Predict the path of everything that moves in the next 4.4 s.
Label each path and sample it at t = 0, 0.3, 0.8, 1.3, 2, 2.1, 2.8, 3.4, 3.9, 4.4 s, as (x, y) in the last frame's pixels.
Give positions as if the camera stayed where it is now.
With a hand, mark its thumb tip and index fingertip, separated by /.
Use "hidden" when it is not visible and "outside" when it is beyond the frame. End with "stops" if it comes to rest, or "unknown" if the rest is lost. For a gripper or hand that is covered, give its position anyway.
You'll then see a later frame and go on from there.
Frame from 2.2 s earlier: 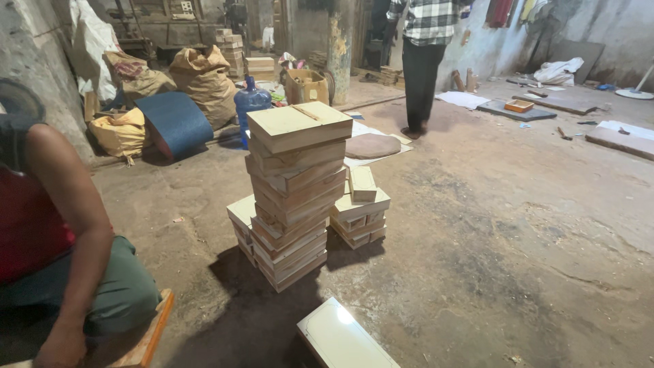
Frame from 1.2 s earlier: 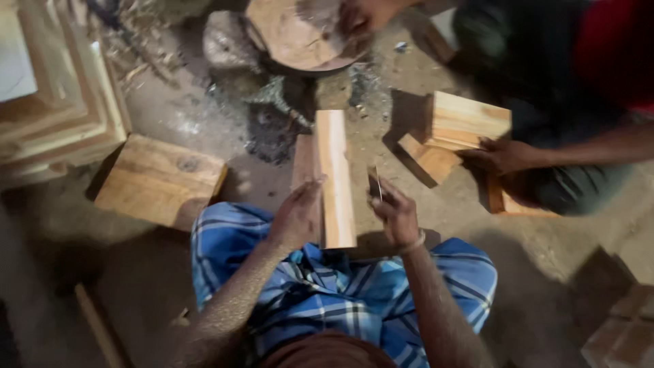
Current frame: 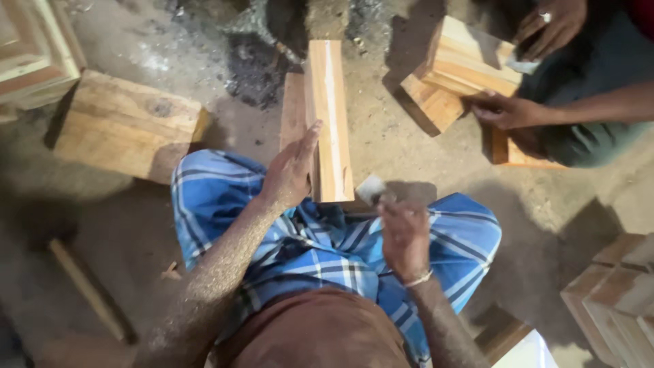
putty knife with black handle: (377, 194) (368, 211) outside outside (388, 73) (377, 61) (435, 209) (411, 109) (383, 59) (436, 198)
wooden box with cream panel: (328, 121) (331, 122) (324, 121) (339, 111) (342, 121) (344, 120) (354, 145) (357, 115) stops
left hand: (301, 168)/(316, 123) (299, 162)/(319, 124) (358, 75)/(316, 20) (368, 162)/(356, 155) (356, 207)/(330, 125) (355, 207)/(328, 123) (378, 118)/(335, 30) (338, 185)/(360, 134) (354, 188)/(351, 121) (381, 177)/(330, 134)
right hand: (379, 213)/(373, 199) (392, 239)/(374, 213) outside outside (392, 107)/(387, 78) (389, 99)/(379, 72) (436, 235)/(438, 208) (410, 131)/(408, 99) (408, 93)/(388, 69) (443, 229)/(443, 208)

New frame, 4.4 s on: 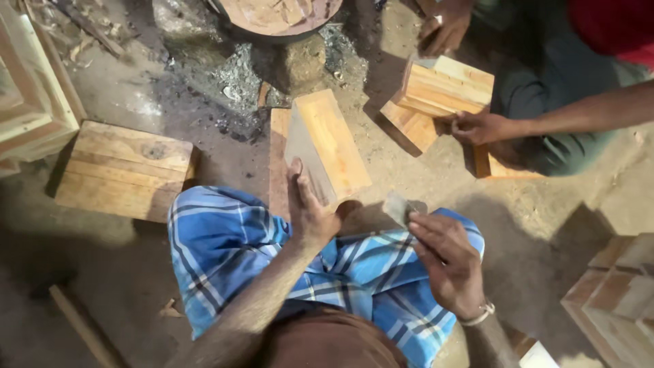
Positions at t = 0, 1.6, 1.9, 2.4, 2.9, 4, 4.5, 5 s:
putty knife with black handle: (407, 217) hidden hidden (466, 295) (426, 281) (415, 250) (333, 26) (349, 106)
wooden box with cream panel: (325, 148) hidden hidden outside outside hidden hidden hidden
wooden box with orange stripe and cream panel: hidden hidden hidden hidden hidden (330, 173) (339, 167) (342, 167)
left hand: (358, 200)/(304, 165) (10, 104)/outside outside (416, 298)/(445, 285) (412, 300)/(441, 290) (330, 154)/(318, 111) (310, 183)/(305, 161) (314, 180)/(307, 165)

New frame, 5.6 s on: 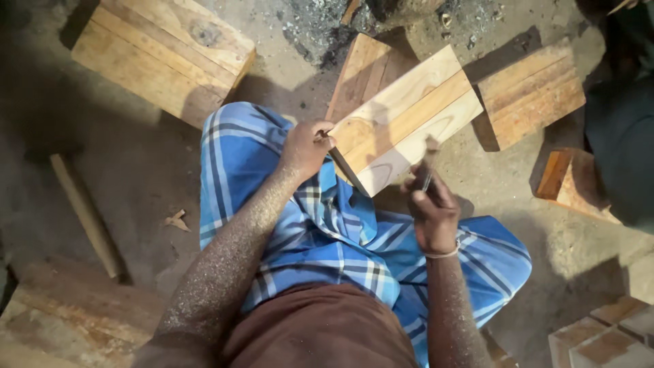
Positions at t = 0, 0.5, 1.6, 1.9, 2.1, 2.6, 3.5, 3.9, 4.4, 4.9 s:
putty knife with black handle: (427, 170) (375, 152) (412, 144) (441, 115) (453, 110) (481, 95) (382, 179) (364, 187) (405, 173) (456, 139)
left hand: (333, 142)/(331, 129) (322, 143)/(332, 133) (338, 135)/(324, 138) (334, 136)/(320, 142) (331, 136)/(316, 144) (331, 136)/(315, 142) (336, 128)/(323, 134) (330, 120)/(323, 128) stops
right hand: (416, 193)/(421, 163) (377, 171)/(377, 147) (418, 163)/(418, 144) (443, 133)/(445, 116) (461, 129)/(461, 115) (483, 115)/(490, 94) (378, 204)/(385, 183) (362, 211)/(370, 185) (407, 181)/(415, 167) (449, 160)/(458, 139)

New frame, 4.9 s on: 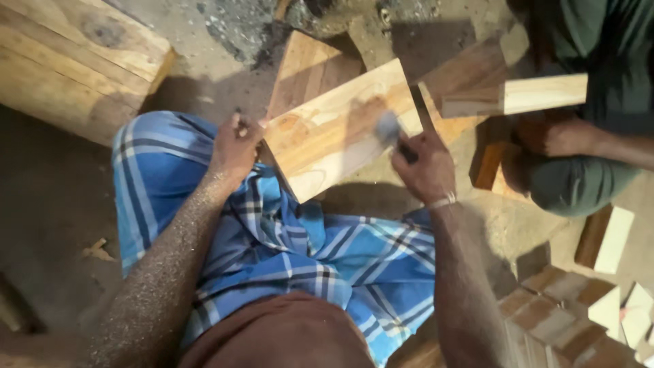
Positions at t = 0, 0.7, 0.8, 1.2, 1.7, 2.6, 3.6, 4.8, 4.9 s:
putty knife with black handle: (396, 139) (418, 137) (427, 137) (297, 199) (413, 112) (406, 120) (467, 57) (374, 81) (363, 67)
wooden box with orange stripe and cream panel: (341, 130) (338, 134) (338, 136) (341, 133) (335, 136) (338, 139) (330, 142) (330, 117) (331, 118)
left hand: (266, 123)/(257, 129) (261, 125)/(256, 132) (263, 125)/(254, 131) (262, 123)/(259, 130) (260, 124)/(257, 133) (262, 126)/(260, 133) (271, 129)/(266, 125) (326, 171)/(302, 121) (325, 174)/(303, 124)
right hand: (391, 160)/(398, 139) (415, 158)/(424, 137) (423, 151)/(433, 134) (296, 221)/(305, 198) (400, 126)/(405, 126) (391, 129)/(395, 127) (479, 63)/(472, 63) (364, 102)/(373, 70) (359, 93)/(367, 63)

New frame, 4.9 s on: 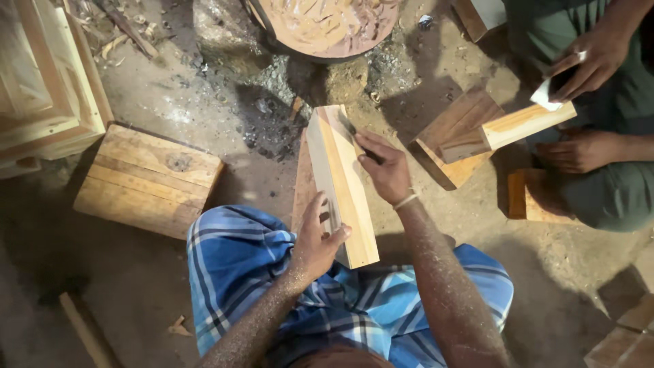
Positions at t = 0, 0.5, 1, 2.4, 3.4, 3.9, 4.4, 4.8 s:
putty knife with black handle: (360, 141) (357, 124) (392, 221) (367, 177) (379, 245) (382, 272) (437, 265) (395, 187)
wooden box with orange stripe and cream panel: (342, 184) (341, 184) (341, 180) (332, 192) (326, 188) (328, 187) (337, 164) (356, 182)
left hand: (346, 230)/(322, 194) (349, 233)/(323, 199) (347, 230)/(323, 198) (313, 210)/(325, 177) (309, 217)/(312, 177) (300, 200)/(303, 162) (358, 160)/(318, 112) (382, 251)/(330, 232)
right hand: (362, 160)/(361, 138) (375, 147)/(360, 134) (397, 239)/(391, 225) (367, 195)/(368, 172) (399, 282)/(390, 268) (407, 301)/(390, 279) (435, 290)/(441, 266) (399, 214)/(400, 187)

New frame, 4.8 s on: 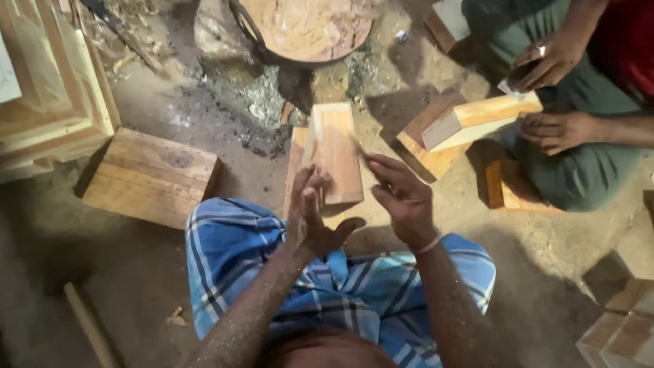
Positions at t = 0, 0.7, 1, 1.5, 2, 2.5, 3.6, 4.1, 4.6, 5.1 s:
putty knife with black handle: (370, 164) (380, 218) (399, 232) (408, 171) (352, 106) (413, 214) (353, 90) (332, 111) (360, 201) (333, 161)
wooden box with orange stripe and cream panel: (334, 156) (332, 157) (337, 155) (344, 159) (339, 161) (341, 161) (319, 176) (318, 175) stops
left hand: (362, 222)/(311, 193) (346, 213)/(317, 171) (363, 155)/(322, 96) (330, 209)/(356, 173) (343, 221)/(342, 164) (365, 221)/(337, 170) (327, 159)/(295, 139) (307, 162)/(298, 146) (302, 162)/(297, 148) (299, 161)/(294, 146)
right hand: (375, 188)/(374, 163) (393, 247)/(381, 223) (409, 269)/(406, 246) (405, 196)/(409, 167) (372, 128)/(359, 112) (427, 247)/(419, 226) (364, 77)/(352, 79) (339, 131)/(331, 114) (380, 232)/(361, 209) (351, 187)/(341, 175)

